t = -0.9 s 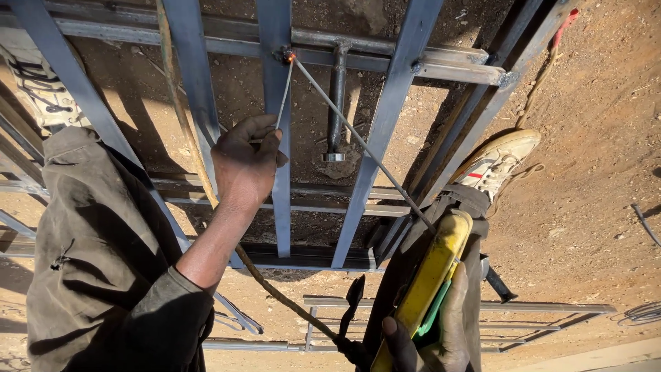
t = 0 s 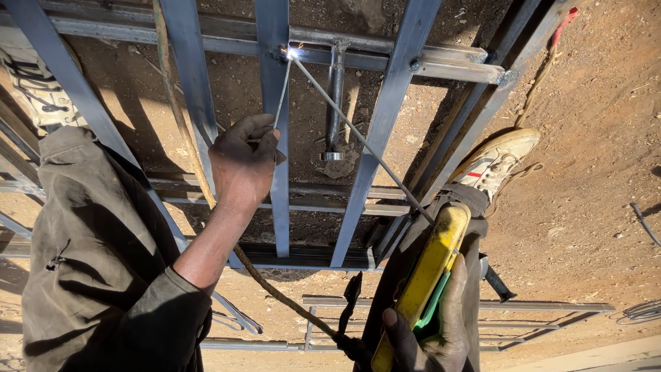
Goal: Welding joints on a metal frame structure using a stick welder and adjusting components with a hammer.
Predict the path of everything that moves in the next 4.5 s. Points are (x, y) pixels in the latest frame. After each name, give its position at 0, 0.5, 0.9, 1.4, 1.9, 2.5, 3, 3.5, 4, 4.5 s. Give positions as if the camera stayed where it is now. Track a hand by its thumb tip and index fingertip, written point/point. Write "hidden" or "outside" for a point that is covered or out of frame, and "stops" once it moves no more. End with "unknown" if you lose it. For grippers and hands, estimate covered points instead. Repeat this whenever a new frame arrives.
left hand: (274, 134)/(274, 123) (274, 135)/(278, 128) (276, 134)/(280, 133) (272, 137)/(280, 136) (269, 138)/(278, 138) (270, 137)/(278, 136) (273, 139)/(281, 136) (274, 139)/(283, 145) (278, 140)/(284, 140) (268, 145)/(285, 146)

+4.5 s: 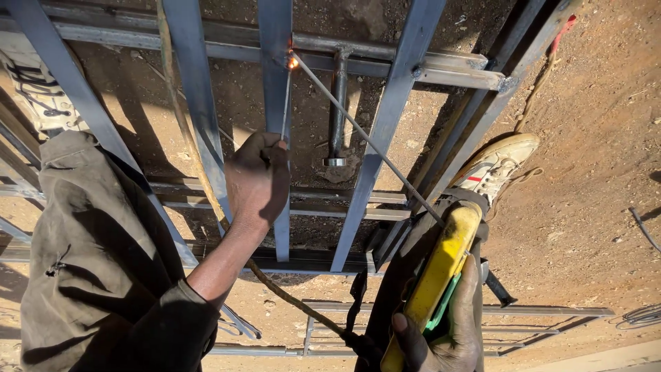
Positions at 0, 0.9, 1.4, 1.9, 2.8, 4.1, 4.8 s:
right hand: (398, 314)/(473, 253) (396, 312)/(469, 253) (391, 314)/(463, 251) (390, 311)/(464, 249) (402, 305)/(470, 246) (395, 301)/(463, 242) (407, 302)/(481, 244)

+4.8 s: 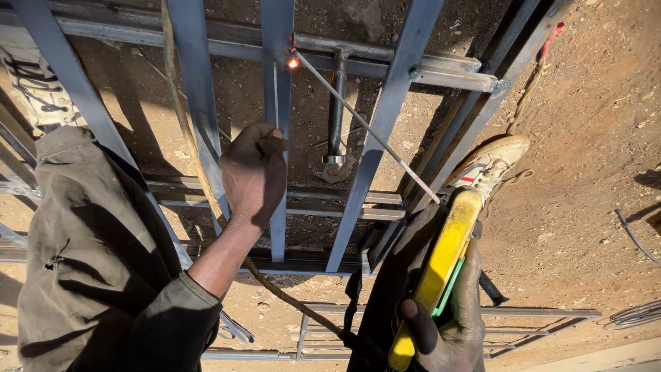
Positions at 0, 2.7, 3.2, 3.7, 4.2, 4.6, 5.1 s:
yellow and green electrode holder with electrode: (439, 274) hidden outside (601, 356) (482, 205) (461, 141) (461, 141)
tan welding cable: (202, 181) (202, 181) (438, 111) (168, 265) (190, 151) stops
T-shaped metal pipe hammer: (338, 100) (338, 100) (338, 100) (338, 100) (338, 100) (351, 63) outside
blue-grey steel bar: (199, 95) (199, 95) (199, 95) (199, 95) (253, 82) (254, 69) outside
left hand: (272, 135)/(284, 135) outside/(387, 302) outside (52, 241)/(45, 234) (271, 98)/(249, 69) (279, 99)/(268, 112) (264, 94)/(262, 109)

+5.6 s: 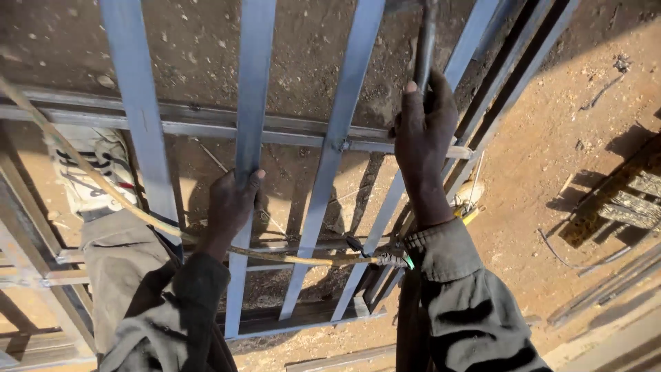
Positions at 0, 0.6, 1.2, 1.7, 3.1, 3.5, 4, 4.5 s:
T-shaped metal pipe hammer: (424, 52) outside outside outside outside outside outside outside
blue-grey steel bar: (251, 119) (236, 93) (226, 91) (231, 94) (232, 96) (228, 92) stops
left hand: (264, 173)/(263, 200) (251, 167)/(245, 199) (242, 168)/(244, 187) (247, 165)/(242, 191) (257, 156)/(237, 163) (241, 145)/(243, 161) (252, 149)/(242, 168) (234, 140)/(253, 151)
right hand: (411, 89)/(412, 78) (352, 38)/(343, 28) outside outside outside outside (295, 4)/outside (318, 38)/(318, 18)

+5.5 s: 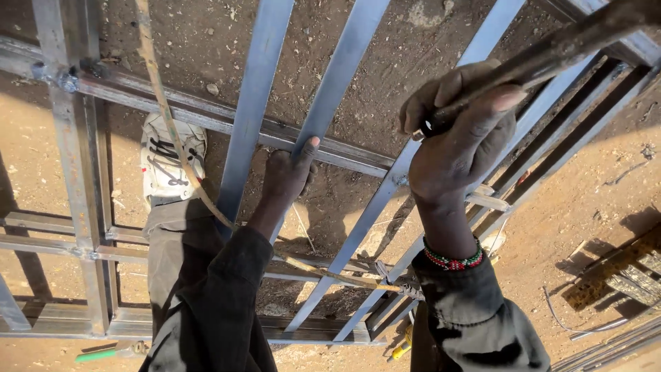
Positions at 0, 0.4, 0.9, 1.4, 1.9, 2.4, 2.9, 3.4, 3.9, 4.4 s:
T-shaped metal pipe hammer: (542, 60) (446, 15) (451, 84) (444, 69) (430, 29) (420, 31) (417, 32) (433, 34) stops
blue-grey steel bar: (323, 109) (320, 110) (327, 121) (331, 117) (328, 113) (315, 110) (313, 109) (321, 108) (319, 110) (324, 109)
left hand: (316, 141)/(314, 176) (312, 142)/(312, 178) (323, 165)/(304, 164) (315, 161)/(318, 177) (306, 159)/(310, 182) (297, 162)/(299, 188) (297, 159)/(297, 187) (303, 161)/(304, 188) (303, 159)/(303, 185) (313, 157)/(313, 177)
right hand: (498, 96)/(435, 95) (432, 39)/(402, 70) (439, 114)/(403, 135) (437, 100)/(398, 121) (415, 68)/(387, 91) (431, 34)/(401, 34) (436, 23)/(403, 18) (450, 27)/(417, 23) stops

